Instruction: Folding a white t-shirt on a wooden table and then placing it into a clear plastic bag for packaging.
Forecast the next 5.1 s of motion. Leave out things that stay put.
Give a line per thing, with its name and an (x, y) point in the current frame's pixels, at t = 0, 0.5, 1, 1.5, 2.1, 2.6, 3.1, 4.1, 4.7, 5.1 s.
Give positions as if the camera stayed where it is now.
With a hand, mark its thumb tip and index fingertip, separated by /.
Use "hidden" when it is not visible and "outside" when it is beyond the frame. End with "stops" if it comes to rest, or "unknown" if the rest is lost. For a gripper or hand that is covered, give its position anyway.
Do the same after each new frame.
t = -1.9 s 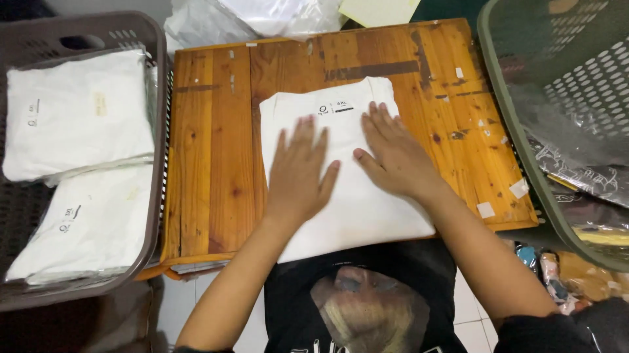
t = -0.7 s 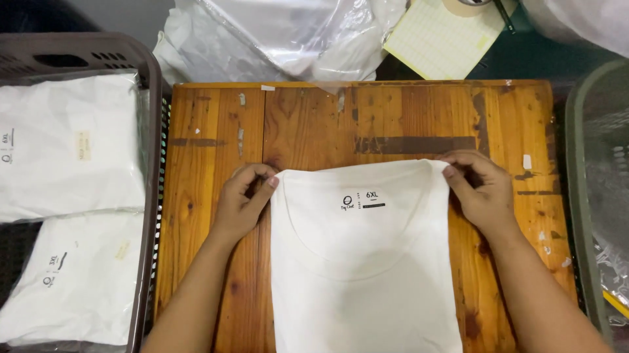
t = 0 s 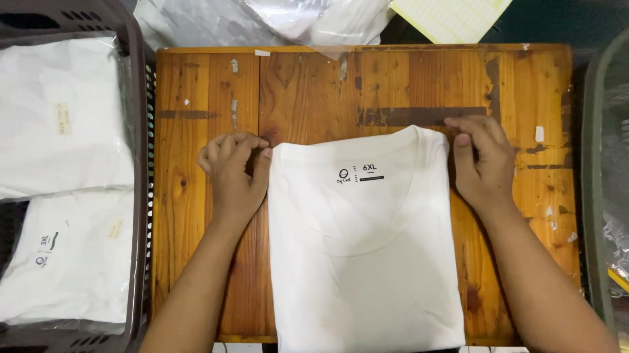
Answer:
clear plastic bag: hidden hidden hidden hidden hidden hidden outside outside (358, 331) (290, 295)
left hand: (267, 150)/(268, 149) (346, 222)/(353, 173) (287, 170)/(289, 129) (302, 165)/(289, 122) (389, 309)/(399, 252) outside/(448, 318) outside outside (237, 335)/(223, 332) outside
right hand: (456, 133)/(444, 121) (378, 207)/(372, 161) (461, 180)/(442, 123) (394, 192)/(397, 138) (401, 223)/(402, 175) (505, 267)/(518, 219) (610, 261)/outside outside outside (459, 222)/(438, 212)

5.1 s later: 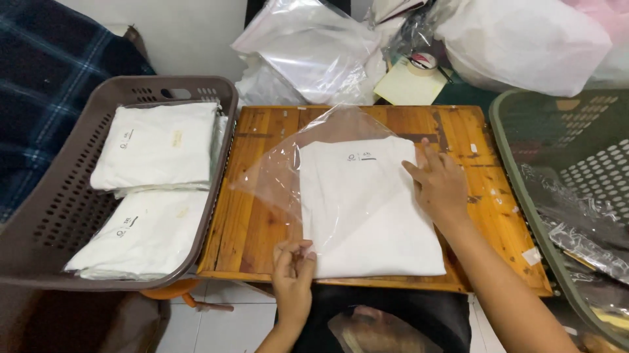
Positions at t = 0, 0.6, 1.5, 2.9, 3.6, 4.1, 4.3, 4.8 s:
folded white t-shirt: (368, 208) (368, 208) (367, 206) (432, 246) (414, 243) (419, 236) (424, 228) (425, 230)
clear plastic bag: (319, 176) (323, 157) (281, 145) (315, 138) (340, 143) (333, 146) (333, 148) (343, 149)
left hand: (308, 253)/(310, 245) (339, 249)/(353, 216) (330, 180)/(302, 162) (366, 147)/(360, 149) (379, 162)/(366, 180) (373, 207)/(359, 183) (347, 212)/(351, 200) (320, 205)/(318, 196)
right hand: (419, 173)/(405, 164) (404, 155)/(426, 128) (394, 188)/(413, 186) (426, 188)/(434, 188) (401, 170)/(407, 176) (410, 197)/(421, 167) (387, 262)/(388, 234) (352, 242)/(352, 221)

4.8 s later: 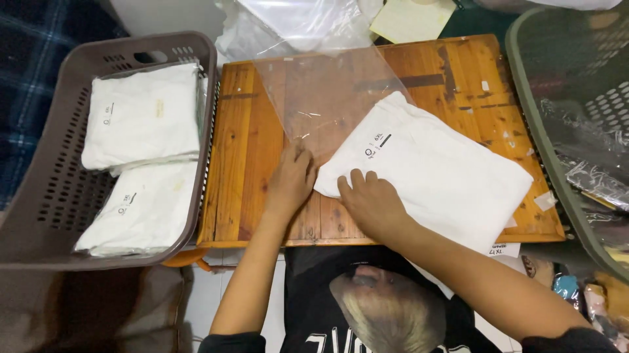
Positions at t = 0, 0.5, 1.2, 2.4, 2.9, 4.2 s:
folded white t-shirt: (428, 184) (427, 186) (419, 176) (386, 165) (363, 186) (352, 206)
clear plastic bag: (332, 103) (328, 95) (320, 100) (300, 98) (311, 104) (315, 102)
left hand: (312, 167)/(309, 158) (309, 154)/(303, 141) (311, 159)/(306, 150) (303, 157)/(299, 150) (290, 164)/(282, 143) (370, 158)/(373, 156)
right hand: (348, 204)/(348, 181) (351, 193)/(351, 186) (340, 167)/(337, 150) (331, 180)/(325, 156) (406, 185)/(416, 174) (384, 134)/(394, 140)

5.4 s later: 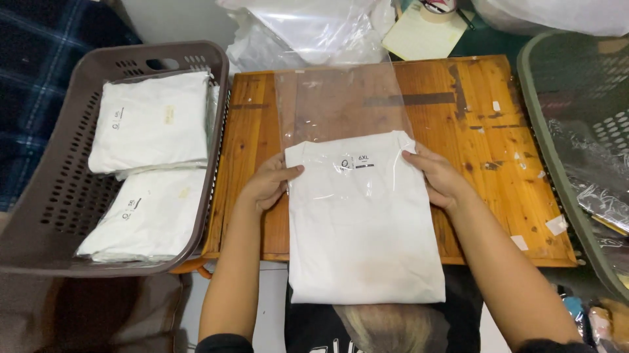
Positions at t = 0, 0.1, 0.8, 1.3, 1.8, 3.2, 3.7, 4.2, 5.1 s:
folded white t-shirt: (362, 218) (362, 220) (373, 250) (395, 243) (379, 170) (389, 194) (385, 199) (362, 158) (341, 135)
clear plastic bag: (342, 127) (346, 135) (373, 201) (410, 207) (380, 146) (378, 165) (373, 168) (359, 152) (348, 145)
left hand: (304, 167)/(302, 154) (307, 177)/(305, 160) (310, 264)/(292, 209) (322, 292)/(321, 272) (339, 215)/(326, 212) (348, 249)/(340, 225) (347, 239)/(349, 227) (350, 234)/(354, 218) (352, 229)/(351, 214)
right hand: (405, 156)/(396, 142) (407, 166)/(399, 147) (429, 268)/(437, 224) (438, 315)/(434, 286) (433, 193)/(440, 180) (397, 268)/(401, 236) (402, 274)/(409, 238) (380, 215)/(377, 191) (372, 192)/(371, 157)

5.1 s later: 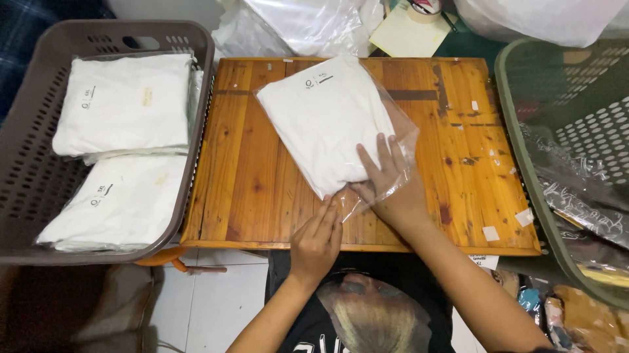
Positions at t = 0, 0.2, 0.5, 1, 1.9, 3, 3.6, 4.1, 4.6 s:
folded white t-shirt: (329, 126) (332, 124) (332, 127) (332, 126) (337, 128) (337, 125) (339, 126) (339, 130) (342, 133)
left hand: (338, 218)/(338, 202) (338, 216)/(338, 200) (338, 214)/(336, 199) (340, 211)/(338, 199) (372, 207)/(380, 192) (381, 193)/(388, 191) (377, 198)/(386, 193) (372, 202)/(387, 194) (399, 201)/(409, 191)
right hand: (357, 183)/(358, 149) (379, 185)/(394, 149) (342, 211)/(349, 172) (341, 213)/(325, 187) (352, 175)/(382, 138) (360, 158)/(386, 128) (338, 191)/(329, 160) (338, 173)/(323, 149) (326, 138)/(331, 113)

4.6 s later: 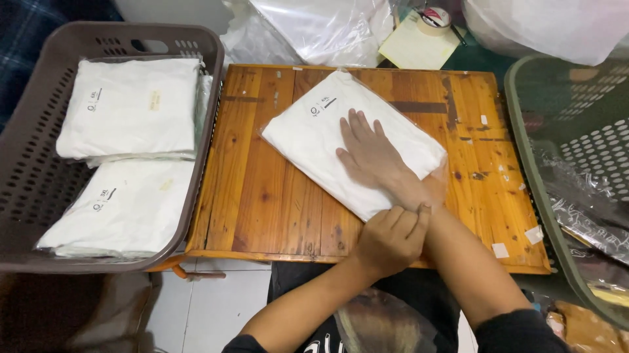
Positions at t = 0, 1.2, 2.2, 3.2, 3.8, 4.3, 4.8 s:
folded white t-shirt: (354, 145) (351, 149) (354, 151) (362, 177) (367, 191) (372, 192) (367, 191)
clear plastic bag: (359, 149) (352, 151) (356, 154) (372, 190) (380, 199) (381, 200) (374, 198)
left hand: (417, 218)/(426, 208) (412, 203)/(414, 208) (436, 253)/(432, 218) (298, 187)/(290, 158) (317, 199)/(310, 166) (318, 200)/(310, 166) (387, 267)/(389, 208)
right hand: (338, 150)/(342, 124) (310, 115)/(334, 95) (327, 140)/(330, 115) (379, 268)/(350, 252) (420, 210)/(424, 172) (456, 216)/(463, 189) (477, 196)/(476, 173)

